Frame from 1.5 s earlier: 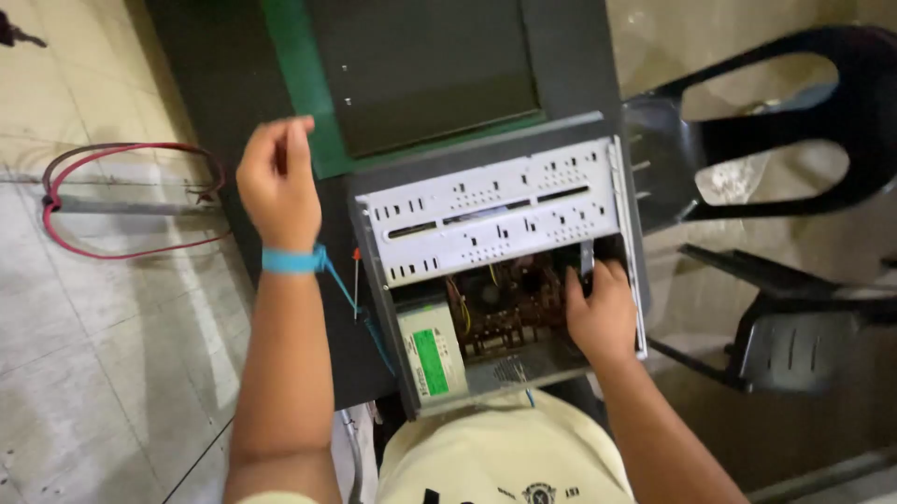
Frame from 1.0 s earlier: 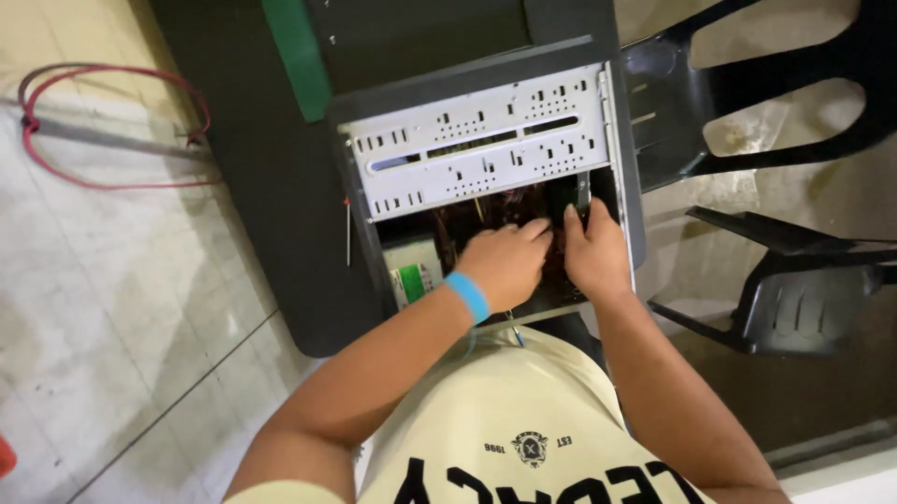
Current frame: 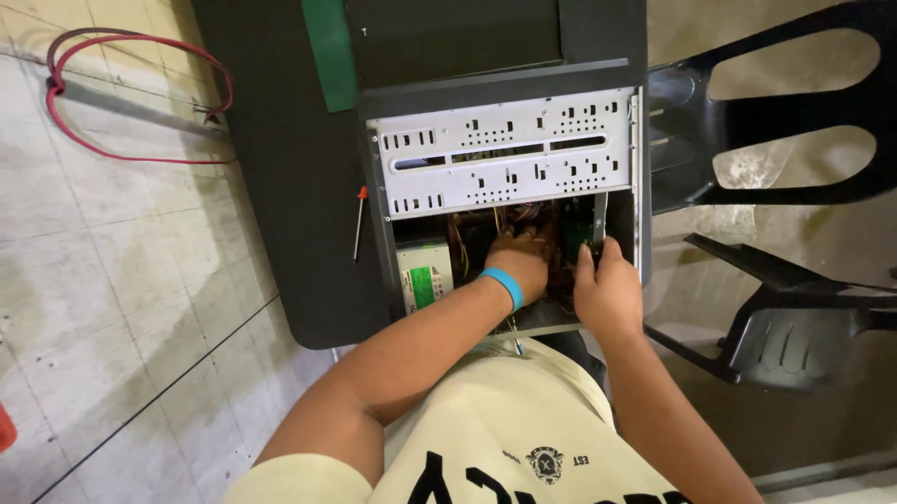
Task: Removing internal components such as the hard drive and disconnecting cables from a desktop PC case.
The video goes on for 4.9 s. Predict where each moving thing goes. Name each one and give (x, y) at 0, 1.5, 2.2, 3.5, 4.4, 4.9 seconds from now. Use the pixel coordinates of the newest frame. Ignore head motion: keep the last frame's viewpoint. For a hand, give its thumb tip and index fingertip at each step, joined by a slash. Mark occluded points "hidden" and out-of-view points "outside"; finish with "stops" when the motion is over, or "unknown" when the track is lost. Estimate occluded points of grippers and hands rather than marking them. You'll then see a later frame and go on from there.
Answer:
hard drive: (598, 227) (517, 224) outside outside hidden hidden
left hand: (540, 268)/(547, 251) (536, 272)/(495, 147) (440, 256)/(380, 220) (398, 256)/(374, 223) (397, 255)/(373, 226) (369, 245)/(353, 235)
right hand: (581, 249)/(591, 247) (540, 299)/(526, 170) outside (670, 135)/(636, 111) (637, 198)/(636, 173) (640, 196)/(638, 171)

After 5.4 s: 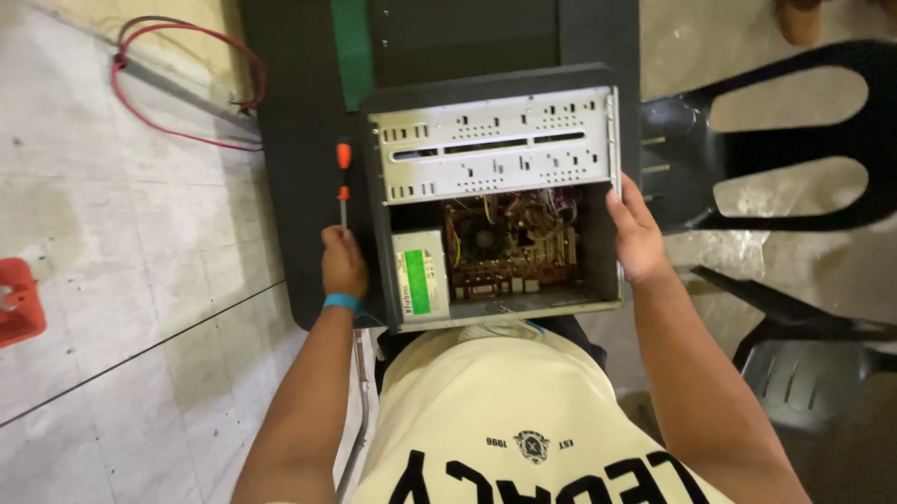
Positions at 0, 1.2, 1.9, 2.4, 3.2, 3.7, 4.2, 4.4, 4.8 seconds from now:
orange and black screwdriver: (343, 196) (486, 242) (632, 242) (637, 241) (634, 237) (630, 273) (573, 260) (597, 262) (626, 275)
left hand: (345, 233)/(343, 232) (449, 270)/(447, 264) (443, 256)/(443, 227) (447, 246)/(442, 227) (455, 255)/(456, 262) (491, 257)/(494, 267) (488, 244)/(489, 254) stops
right hand: (615, 193)/(612, 171) (636, 302)/(614, 243) (707, 273)/(668, 253) (699, 266)/(667, 255) (694, 259)/(666, 258) (661, 279)/(656, 267) (584, 266)/(584, 249) (614, 270)/(614, 258) (647, 302)/(655, 280)

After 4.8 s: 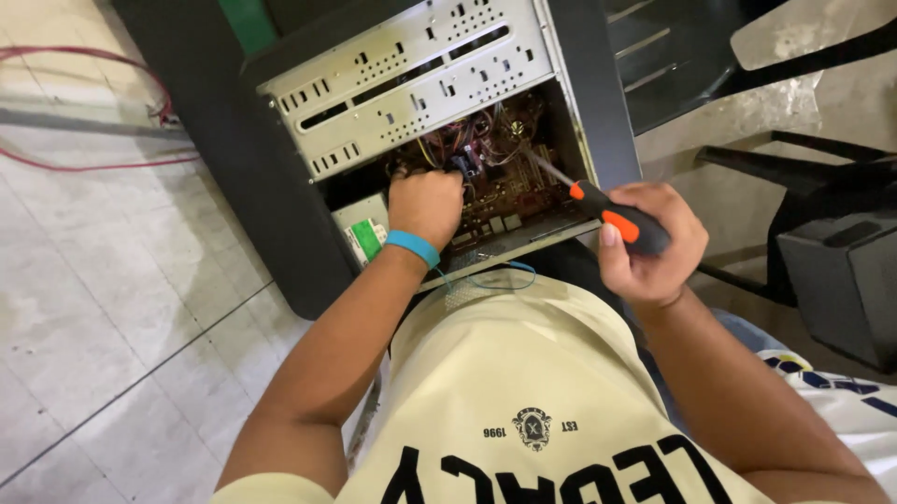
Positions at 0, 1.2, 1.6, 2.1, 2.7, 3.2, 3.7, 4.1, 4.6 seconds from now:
orange and black screwdriver: (582, 193) (555, 162) (557, 151) (538, 138) (494, 156) (495, 160) (471, 154) (459, 168) outside
bundle of coloured PC cables: (479, 139) (467, 139) (467, 137) (470, 130) (444, 141) (434, 146) (433, 149) (427, 149) (437, 152)
left hand: (449, 195)/(449, 203) (519, 198)/(512, 171) (514, 194)/(505, 168) (492, 175)/(488, 120) (472, 201)/(466, 153) (461, 179)/(432, 161) (466, 197)/(439, 180) (465, 198)/(435, 181) (467, 193)/(439, 191)
right hand: (601, 223)/(610, 193) (557, 192)/(562, 163) (568, 178)/(573, 153) (552, 161)/(558, 141) (515, 183)/(514, 158) (516, 188)/(513, 165) (496, 182)/(494, 156) (478, 189)/(471, 167) outside

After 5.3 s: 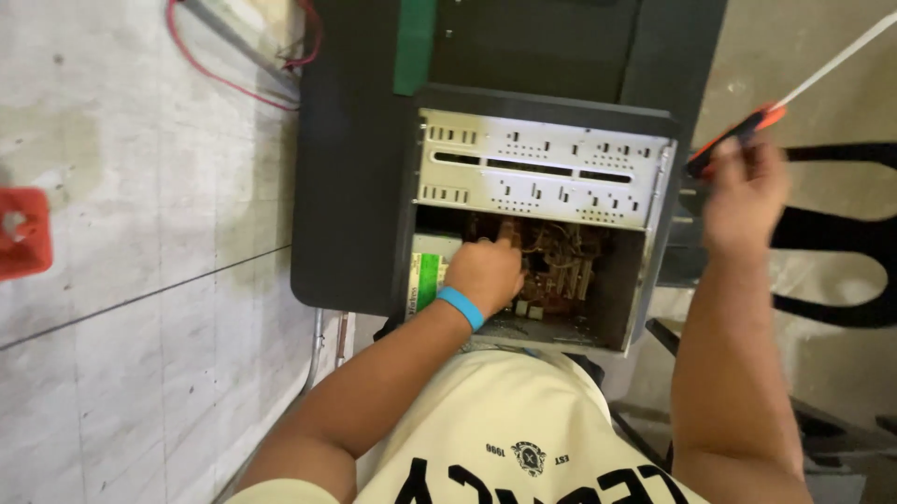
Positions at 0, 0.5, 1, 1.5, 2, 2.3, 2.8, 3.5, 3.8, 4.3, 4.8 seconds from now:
bundle of coloured PC cables: (527, 238) (533, 240) (552, 240) (543, 235) (539, 237) (536, 235) (535, 234) (528, 235) (522, 233) (519, 230) (551, 229)
left hand: (517, 273)/(505, 269) (524, 280)/(513, 235) (544, 272)/(534, 234) (618, 242)/(605, 254) (635, 237)/(626, 244) (635, 239)/(628, 244) (636, 241)/(633, 241) (632, 246)/(636, 242) (608, 253)/(616, 248) (579, 264)/(592, 257) (562, 282)/(564, 266)
right hand: (725, 143)/(727, 146) (623, 230)/(621, 228) (641, 223)/(639, 217) (675, 264)/(658, 252) (640, 283)/(659, 267) (635, 283)/(654, 268) (637, 282)/(656, 268) stops

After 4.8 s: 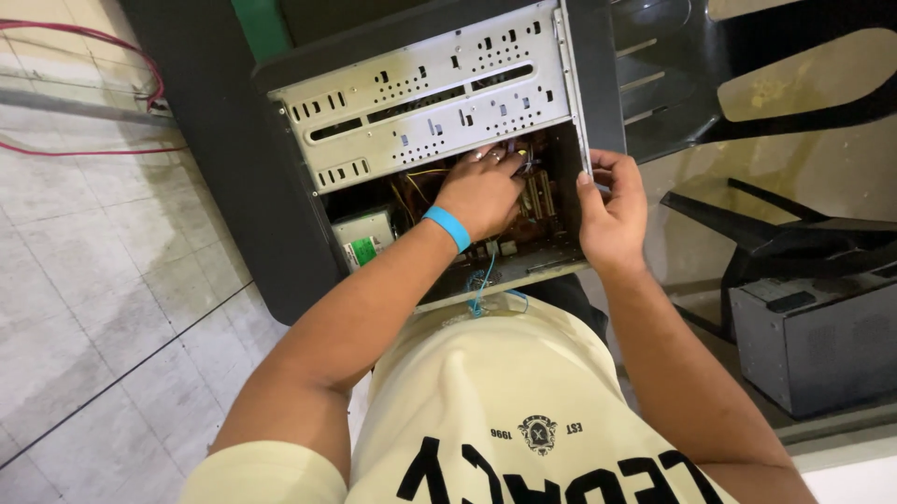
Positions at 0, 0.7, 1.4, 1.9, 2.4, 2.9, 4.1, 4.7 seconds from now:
bundle of coloured PC cables: (484, 155) (482, 156) (457, 166) stops
left hand: (516, 207)/(514, 189) (523, 188)/(525, 173) (536, 161)/(536, 129) (542, 154)/(542, 126) (550, 139)/(549, 115) (543, 136)/(542, 115) (542, 146)/(542, 134) (541, 147)/(542, 139)

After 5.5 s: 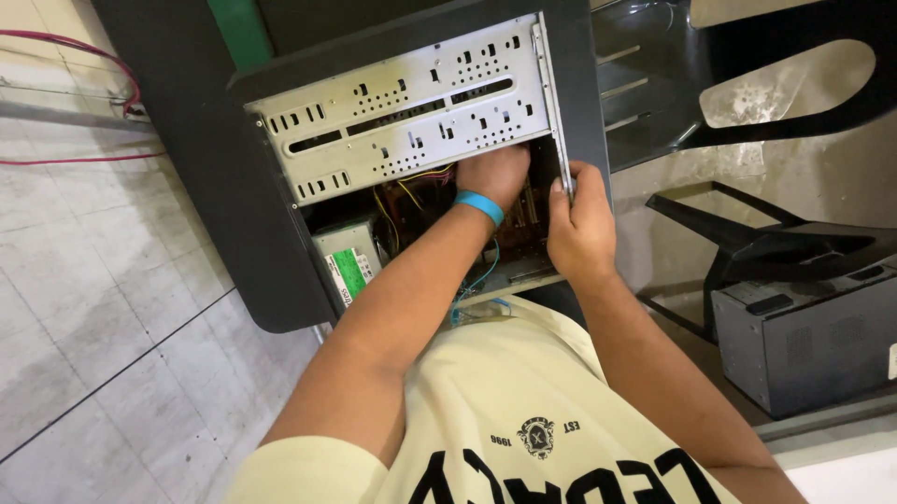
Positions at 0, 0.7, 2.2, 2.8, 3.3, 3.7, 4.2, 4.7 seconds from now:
left hand: (524, 160)/(526, 157) (524, 162)/(525, 164) (523, 164)/(523, 176) (511, 248)/(508, 226) (365, 240)/(379, 227) (375, 245)/(377, 235) (376, 244)/(378, 242) (388, 249)/(387, 244)
right hand: (563, 182)/(567, 168) (561, 183)/(563, 171) (560, 183)/(565, 171) (551, 191)/(562, 172) (549, 202)/(563, 170) (558, 198)/(569, 172) (550, 204)/(563, 175) (467, 203)/(461, 200)

